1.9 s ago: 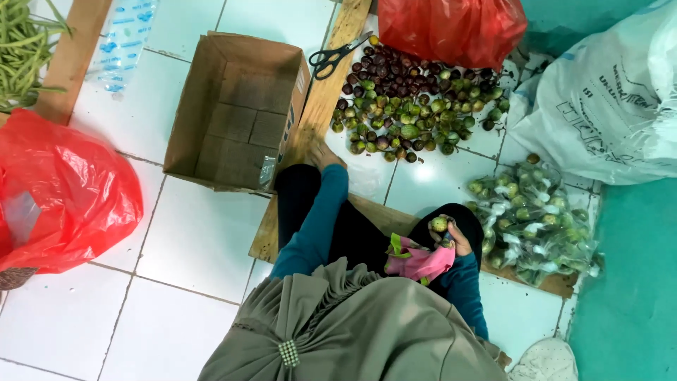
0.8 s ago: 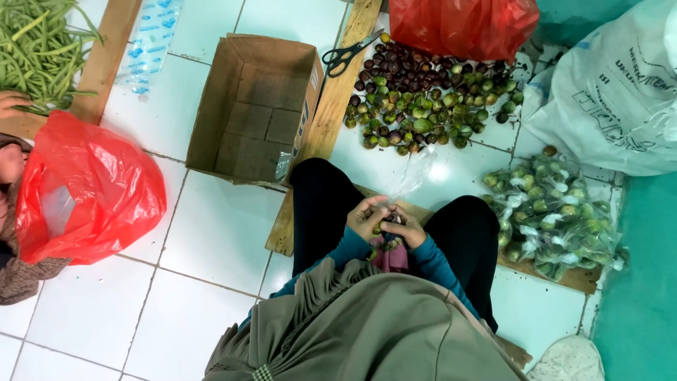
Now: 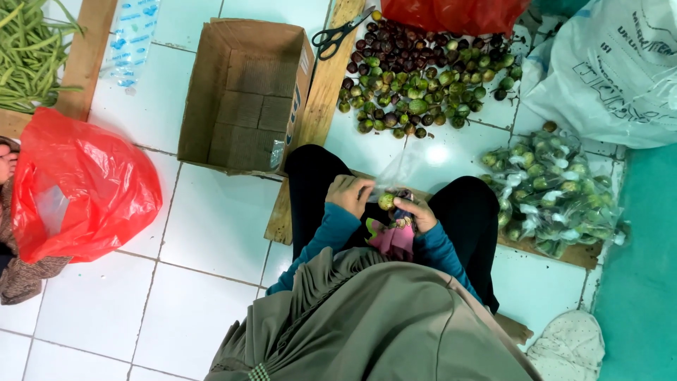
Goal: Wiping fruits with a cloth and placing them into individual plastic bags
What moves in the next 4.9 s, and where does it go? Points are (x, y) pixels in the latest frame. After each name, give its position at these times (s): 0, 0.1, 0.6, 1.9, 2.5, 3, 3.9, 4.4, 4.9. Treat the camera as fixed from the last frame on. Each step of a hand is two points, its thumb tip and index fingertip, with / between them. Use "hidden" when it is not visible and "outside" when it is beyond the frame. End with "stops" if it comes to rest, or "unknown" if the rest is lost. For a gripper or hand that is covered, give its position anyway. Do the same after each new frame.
pink patterned cloth: (395, 233) (399, 230) (395, 218) (459, 193) (451, 179) (445, 171) (446, 165) stops
small clear plastic bag: (396, 175) (382, 182) (378, 189) (347, 141) (343, 121) stops
left hand: (372, 190)/(373, 185) (375, 193)/(375, 189) (377, 190)/(372, 187) (330, 136)/(332, 132) (330, 166)/(327, 156) (357, 166)/(364, 162) (353, 63)/(345, 65) (371, 60)/(366, 68) (429, 73)/(430, 65)
right hand: (394, 199)/(392, 197) (402, 188)/(399, 188) (387, 199)/(394, 183) (500, 193)/(511, 177) (473, 179)/(479, 165) (449, 177)/(453, 180) stops

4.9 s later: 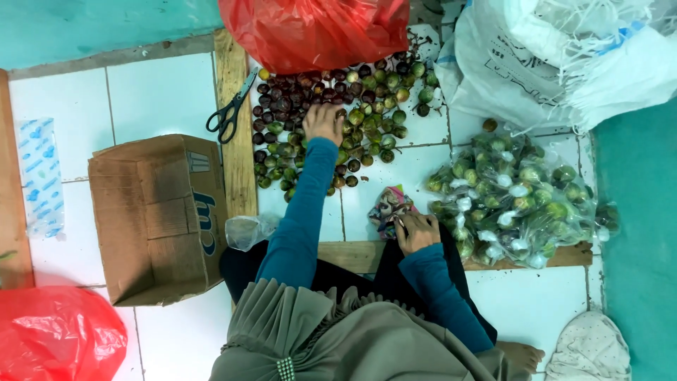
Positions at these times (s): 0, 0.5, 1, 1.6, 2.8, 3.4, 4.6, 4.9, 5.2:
pink patterned cloth: (390, 211) (388, 210) (388, 209) (391, 202) (307, 302) (317, 315) (322, 283) (328, 302) (331, 285)
small round green fruit: hidden hidden (360, 104) (326, 222) (321, 293) (308, 304) (320, 284) (323, 279) (325, 280)
left hand: (342, 115)/(339, 108) (352, 125)/(349, 108) (364, 105)/(351, 95) (318, 232)/(322, 204) (325, 305)/(311, 281) (312, 286)/(320, 287) (317, 290)/(322, 278) (320, 289)/(314, 262) (335, 286)/(325, 262)
right hand: (394, 222)/(400, 217) (394, 220)/(397, 218) (394, 218)/(398, 216) (400, 204)/(408, 199) (329, 275)/(319, 274) (312, 289)/(309, 291) (309, 307)/(307, 298) (354, 271)/(348, 266) (317, 291)/(321, 263)

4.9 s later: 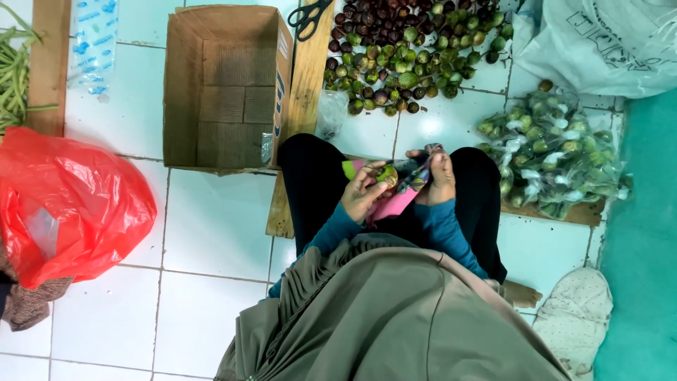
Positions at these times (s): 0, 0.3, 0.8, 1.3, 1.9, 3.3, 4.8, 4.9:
pink patterned cloth: (402, 185) (406, 172) (415, 177) (398, 185) (477, 51) (410, 164) (398, 204) (395, 201)
small round green fruit: (387, 176) (389, 177) (392, 178) (380, 183) (367, 187) (395, 178) (382, 186) (381, 184)
left hand: (385, 182)/(380, 161) (394, 187)/(387, 166) (390, 181)/(390, 164) (386, 189)/(378, 170) (366, 191)/(364, 176) (399, 190)/(388, 160) (390, 196)/(385, 159) (388, 196)/(380, 158)
right hand: (438, 156)/(431, 153) (391, 176)/(400, 151) (450, 162)/(425, 144) (420, 158)/(423, 147) (500, 42)/(535, 15) (435, 150)/(427, 158) (381, 182)/(388, 176) (385, 178)/(389, 179)

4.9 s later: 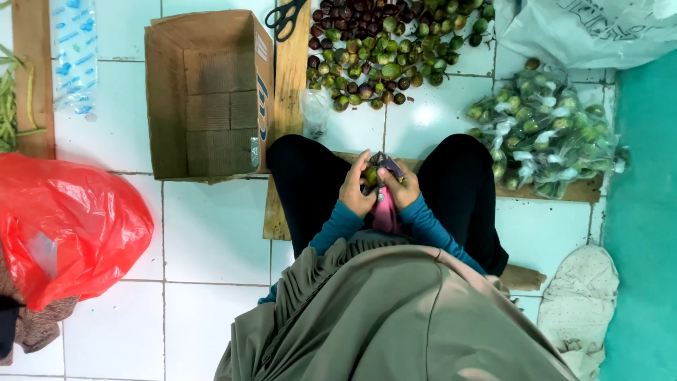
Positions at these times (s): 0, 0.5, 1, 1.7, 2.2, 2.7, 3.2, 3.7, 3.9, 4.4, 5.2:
pink patterned cloth: (387, 190) (393, 193) (395, 183) (388, 184) (385, 184) (381, 180) (385, 183) (404, 179) (391, 186) (399, 179) (382, 186)
small round green fruit: (371, 175) (370, 175) (368, 176) (368, 183) (368, 184) (373, 192) (377, 188) (381, 184) (379, 180) (374, 183) (370, 183)
left hand: (380, 186)/(367, 149) (379, 185)/(370, 171) (375, 185)/(364, 164) (375, 188)/(369, 172) (374, 189)/(367, 170) (378, 195)/(373, 179) (382, 193)/(376, 176) (384, 192)/(377, 169) (383, 190)/(370, 168) (380, 192)/(370, 170) (375, 189)/(365, 173)
right hand: (374, 168)/(379, 169) (368, 184)/(376, 170) (401, 160)/(399, 162) (388, 169)/(390, 162) (385, 161)/(386, 165) (380, 174)/(379, 173) (376, 190)/(372, 179) (414, 153)/(411, 153) (392, 181)/(393, 168) (404, 154)/(403, 152) (371, 185)/(375, 175)

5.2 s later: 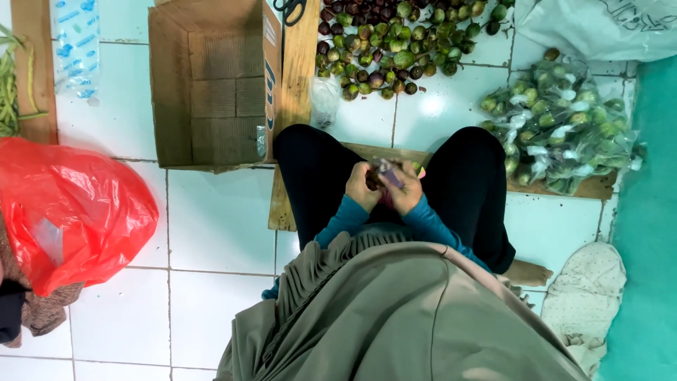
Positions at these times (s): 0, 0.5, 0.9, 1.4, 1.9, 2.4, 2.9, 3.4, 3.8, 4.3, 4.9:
pink patterned cloth: (389, 178) (399, 173) (386, 178) (382, 181) (393, 186) (382, 178) (361, 139) (352, 131) (351, 138) (433, 159) (437, 150)
small clear plastic bag: (325, 102) (325, 102) (325, 102) (325, 102) (325, 102) (325, 102) (332, 115) (330, 127) (335, 129) (312, 112) (296, 104)
small round green fruit: (377, 175) (375, 175) (377, 180) (376, 174) (374, 169) (372, 146) (341, 101) (334, 113) (328, 122) hidden hidden
left hand: (382, 181)/(372, 164) (383, 185)/(372, 162) (386, 187)/(376, 170) (385, 186)/(375, 172) (379, 181)/(366, 162) (340, 144)/(335, 127) (325, 102)/(318, 104) (327, 116)/(323, 115) (321, 117)/(318, 117) (294, 102)/(292, 100) (306, 88)/(308, 80)
right hand: (378, 177)/(382, 167) (404, 157)/(404, 151) (380, 164)/(378, 158) (376, 180)/(373, 163) (379, 174)/(385, 163) (370, 151)/(374, 133) (343, 111)/(347, 85) (334, 113)/(339, 95) (341, 124)/(340, 98) (456, 124)/(460, 130) (465, 120)/(468, 127)

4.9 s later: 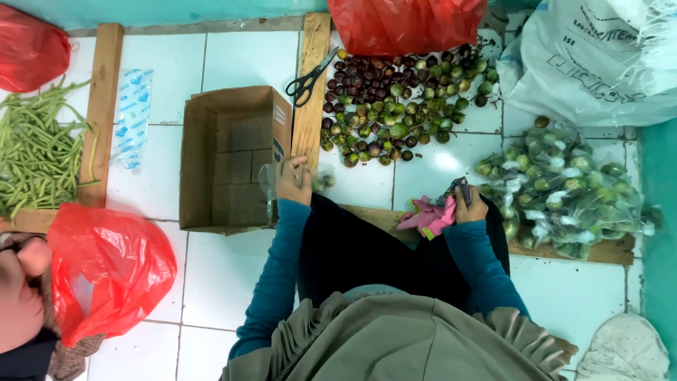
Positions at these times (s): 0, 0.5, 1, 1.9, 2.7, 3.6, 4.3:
pink patterned cloth: (434, 213) (432, 212) (434, 210) (431, 213) (427, 207) (387, 200) (385, 213)
small round green fruit: hidden hidden hidden (385, 187) (371, 194) (380, 210) (383, 214)
left hand: (302, 165)/(303, 159) (334, 134)/(337, 134) (387, 99)/(385, 95) (387, 187)/(382, 181) (361, 197)/(362, 188) (373, 210)/(374, 206) (377, 213)/(376, 218)
right hand: (457, 185)/(462, 191) (456, 189)/(458, 194) (458, 191)/(460, 191) (451, 190)/(455, 189) (445, 198)/(448, 189) (384, 213)/(390, 204) (385, 218)/(381, 203)

